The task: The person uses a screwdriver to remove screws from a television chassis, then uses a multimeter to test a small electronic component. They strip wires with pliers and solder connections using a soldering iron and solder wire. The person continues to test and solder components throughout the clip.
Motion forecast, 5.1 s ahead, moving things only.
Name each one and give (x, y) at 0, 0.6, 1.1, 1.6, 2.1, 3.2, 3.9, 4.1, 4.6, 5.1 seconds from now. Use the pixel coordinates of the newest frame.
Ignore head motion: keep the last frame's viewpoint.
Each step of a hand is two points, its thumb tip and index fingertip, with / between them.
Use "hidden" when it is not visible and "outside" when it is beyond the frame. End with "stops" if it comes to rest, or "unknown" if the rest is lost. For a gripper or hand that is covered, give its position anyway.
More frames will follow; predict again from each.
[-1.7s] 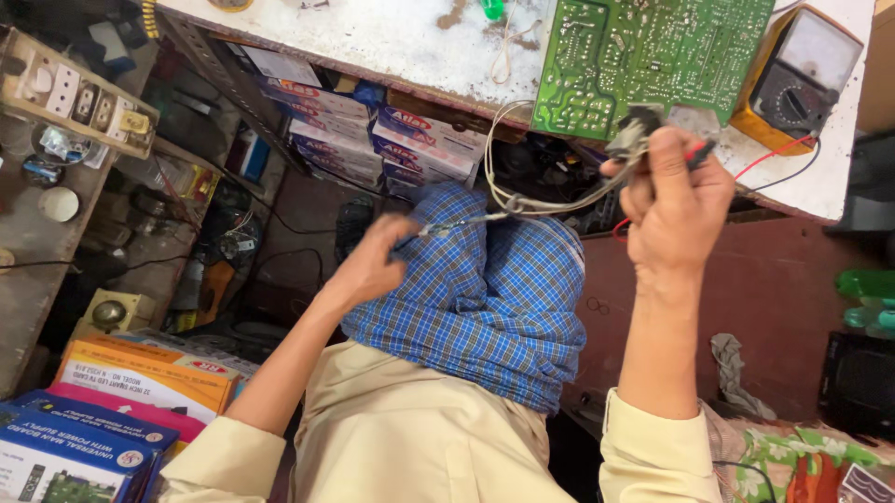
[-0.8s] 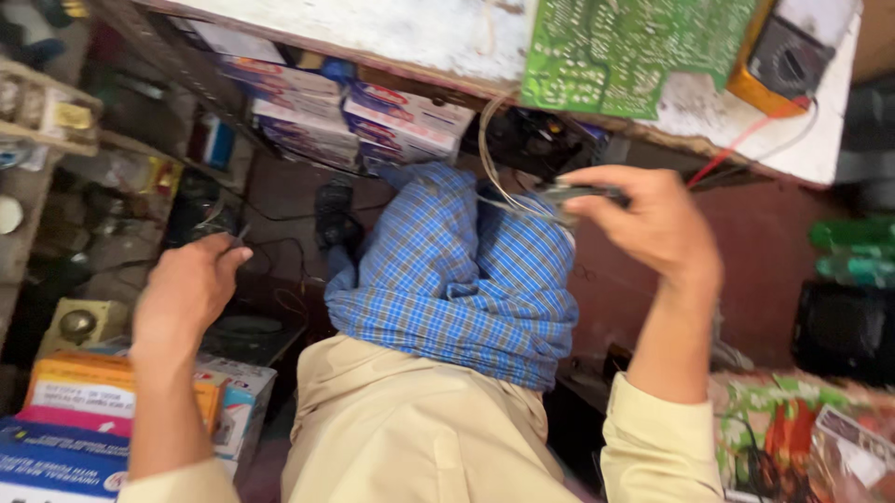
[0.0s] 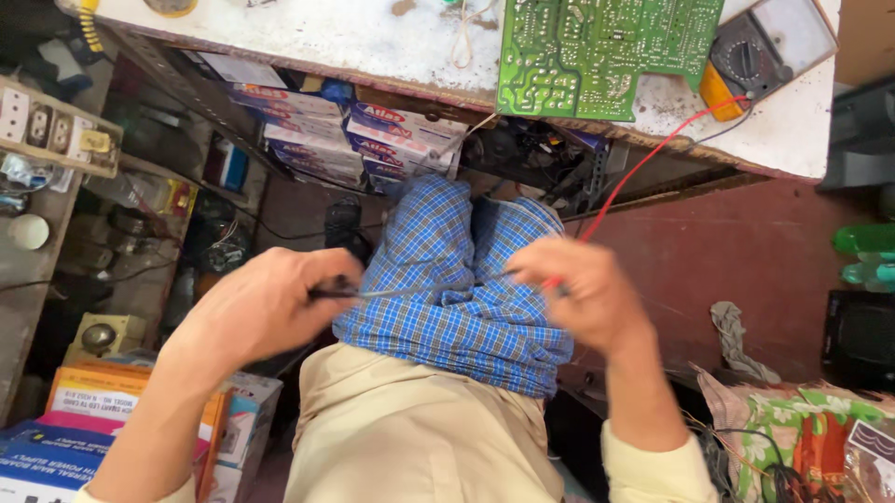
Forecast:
red and black multimeter probes: (548, 284) (847, 225) (685, 275) (445, 237) (462, 291) (503, 297) (517, 327) (493, 324) (509, 225) (469, 221)
small black component with white wires: (435, 168) (435, 168) (435, 168) (435, 168) (435, 168) (435, 168) (435, 168) (435, 168) (454, 155) (401, 116)
black power cord with plug: (392, 292) (370, 257) (156, 379) (231, 310) (381, 252) (460, 291) (453, 320) (448, 305) hidden hidden
left hand: (339, 306)/(337, 286) (196, 295)/(195, 282) (135, 274)/(120, 268) (166, 264)/(186, 247) (301, 235)/(299, 231) (359, 258)/(354, 244) (532, 238)/(532, 257) (514, 227)/(515, 236) (469, 166)/(463, 136) (408, 105)/(417, 108)
right hand: (549, 275)/(518, 260) (806, 190)/(793, 194) (626, 287)/(612, 265) (447, 235)/(418, 199) (427, 305)/(410, 267) (520, 285)/(497, 260) (523, 323)/(504, 296) (505, 311)/(480, 281) (508, 234)/(521, 226) (476, 223)/(449, 203)

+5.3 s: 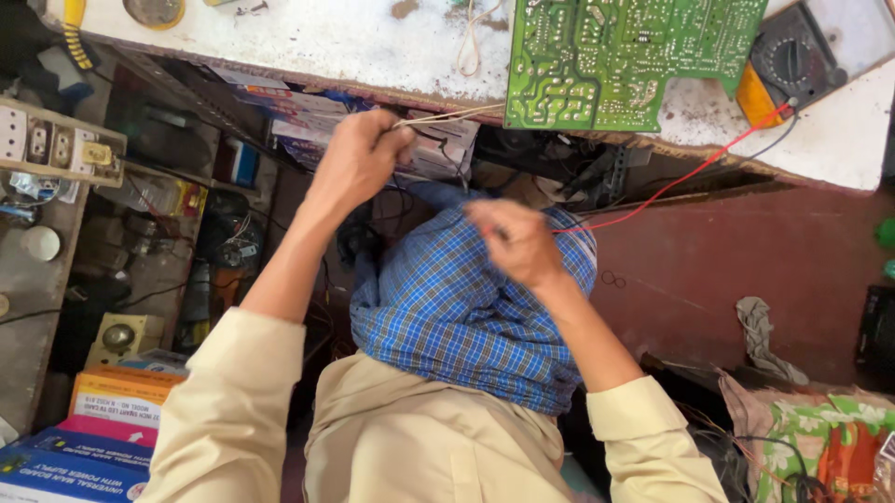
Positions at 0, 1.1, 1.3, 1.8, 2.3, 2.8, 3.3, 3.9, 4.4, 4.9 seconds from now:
red and black multimeter probes: (499, 232) (496, 293) (487, 301) (518, 295) (544, 270) (539, 283) (537, 294) (566, 263) (584, 264) (577, 272)
small black component with white wires: (393, 123) (538, 272) (525, 276) (495, 287) (522, 258) (511, 271) (519, 277) (522, 286) (530, 290) (517, 288)
black power cord with plug: hidden hidden hidden (451, 254) (408, 271) (390, 267) (377, 265) (483, 254) (451, 258) (382, 279)
left hand: (406, 130)/(403, 145) (451, 272)/(451, 256) (467, 282)/(466, 273) (454, 267)/(461, 263) (434, 282)/(433, 261) (486, 256)/(489, 258) (503, 263)/(501, 261) (487, 265)/(486, 258) (428, 253)/(436, 241) (486, 274)/(501, 236)
right hand: (484, 223)/(465, 201) (471, 298)/(470, 291) (479, 307)/(485, 295) (497, 310)/(510, 260) (511, 279)/(530, 238) (514, 294)/(519, 249) (514, 284)/(524, 265) (532, 263)/(527, 263) (551, 261)/(545, 265) (543, 270)/(540, 274)

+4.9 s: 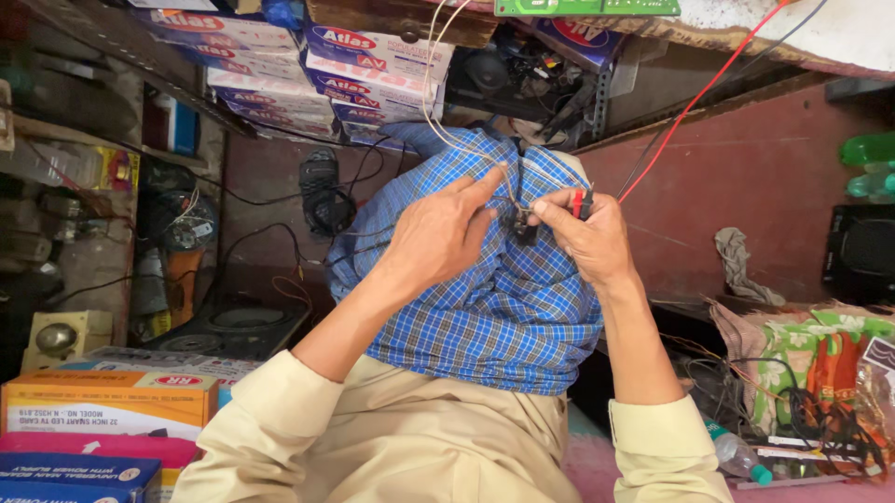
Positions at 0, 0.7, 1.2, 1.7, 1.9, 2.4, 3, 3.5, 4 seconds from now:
red and black multimeter probes: (580, 204) (579, 195) (633, 211) hidden hidden hidden hidden hidden hidden
black power cord with plug: (361, 243) (351, 249) (403, 230) (437, 304) (438, 287) (478, 285) stops
wooden drawer: hidden hidden hidden (376, 5) (376, 5) (376, 5) (398, 31) (388, 48) (398, 43)
left hand: (484, 215)/(497, 170) (462, 199)/(475, 191) (421, 239)/(424, 201) (660, 405)/(712, 380) (681, 362)/(726, 335) (473, 177)/(473, 174) (419, 31)/(410, 14) (469, 49)/(461, 24) (340, 84)/(357, 109)
right hand: (542, 206)/(539, 212) (546, 194)/(540, 203) (606, 206)/(606, 190) (550, 354)/(534, 316) (560, 338)/(543, 317) (675, 291)/(627, 302) (654, 306)/(656, 308) (634, 285)/(635, 284) (642, 292)/(642, 289)

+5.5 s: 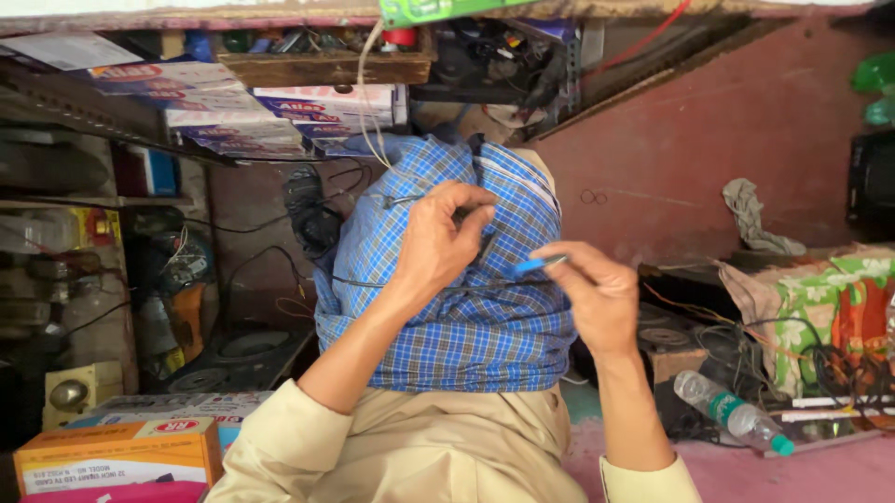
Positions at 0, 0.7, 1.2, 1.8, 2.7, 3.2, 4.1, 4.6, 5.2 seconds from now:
small black component with white wires: (463, 215) (467, 213) (468, 213) (469, 217) (494, 211) hidden hidden hidden (423, 193)
blue-handled cutting pliers: (536, 264) (529, 237) (556, 220) (510, 232) (510, 224) (556, 209) (256, 29) outside outside
round tin of soldering flux: outside outside outside outside outside outside outside outside (443, 196)
left hand: (490, 210)/(492, 202) (495, 210)/(496, 205) (495, 210)/(497, 204) (493, 216)/(493, 211) (489, 207)/(496, 197) (468, 190)/(471, 183) (511, 183)/(497, 150) (494, 155)/(476, 122) (446, 192)/(448, 177)
right hand: (557, 262)/(547, 251) (511, 237)/(526, 210) (536, 211)/(539, 214) (496, 233)/(518, 231) (493, 216)/(496, 216) (539, 191)/(543, 203) (299, 58)/outside (22, 27)/outside (433, 225)/(445, 158)

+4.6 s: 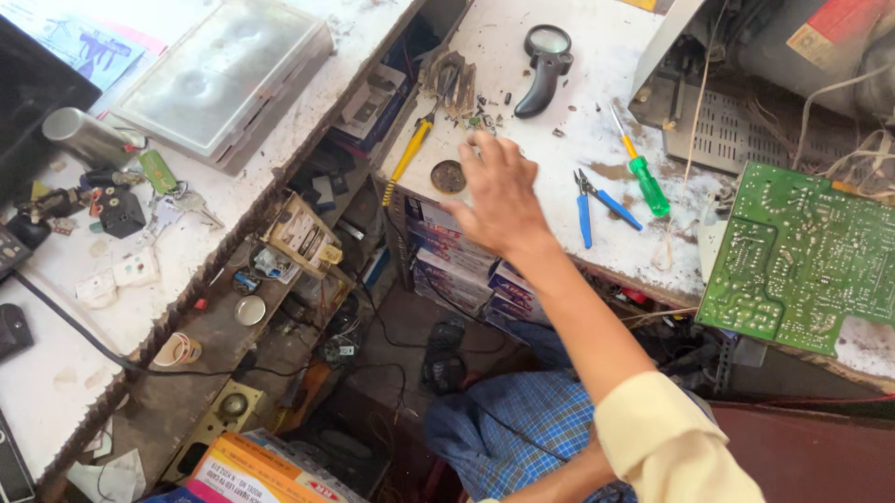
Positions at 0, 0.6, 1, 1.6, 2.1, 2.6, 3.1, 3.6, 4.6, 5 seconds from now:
small black component with white wires: hidden (600, 407) (633, 444) (630, 441) (632, 439) (624, 428) (617, 418) (611, 408) stops
round tin of soldering flux: (447, 176) (664, 432) (676, 468) (664, 465) (662, 464) (679, 388) (452, 177) stops
yellow soldering iron: (411, 149) (411, 149) (411, 149) (411, 149) (411, 149) (411, 149) (411, 149) (420, 136) outside outside
left hand: (683, 413)/(670, 378) (620, 416)/(627, 405) (654, 448)/(652, 441) (651, 445)/(646, 436) (655, 444)/(649, 435) (654, 429)/(655, 413) (661, 425)/(656, 409) (629, 414)/(625, 412) (638, 402)/(631, 404) (633, 400)/(628, 400)
right hand: (451, 209)/(467, 162) (634, 446)/(661, 400) (656, 489)/(671, 441) (641, 485)/(657, 438) (645, 482)/(659, 438) (663, 408)/(683, 366) (438, 196)/(465, 160) (387, 181)/(388, 161) outside outside

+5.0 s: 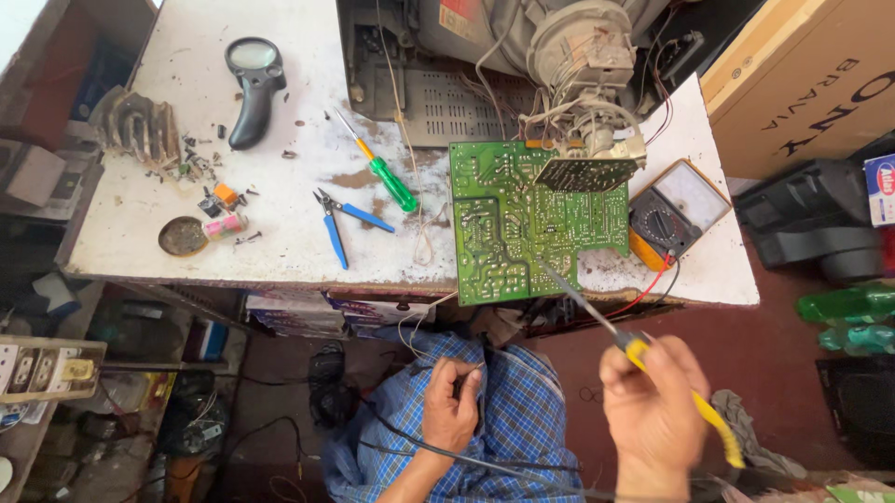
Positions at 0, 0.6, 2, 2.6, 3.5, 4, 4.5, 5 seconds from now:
yellow soldering iron: (646, 358) (599, 299) (641, 296) (639, 294) (631, 294) (620, 293) (624, 428) (566, 474)
right hand: (663, 361)/(654, 365) (595, 283)/(599, 303) (643, 275)/(638, 291) (639, 273)/(636, 291) (636, 275)/(625, 285) (623, 277)/(612, 291) (627, 410)/(618, 415) (546, 452)/(550, 441)

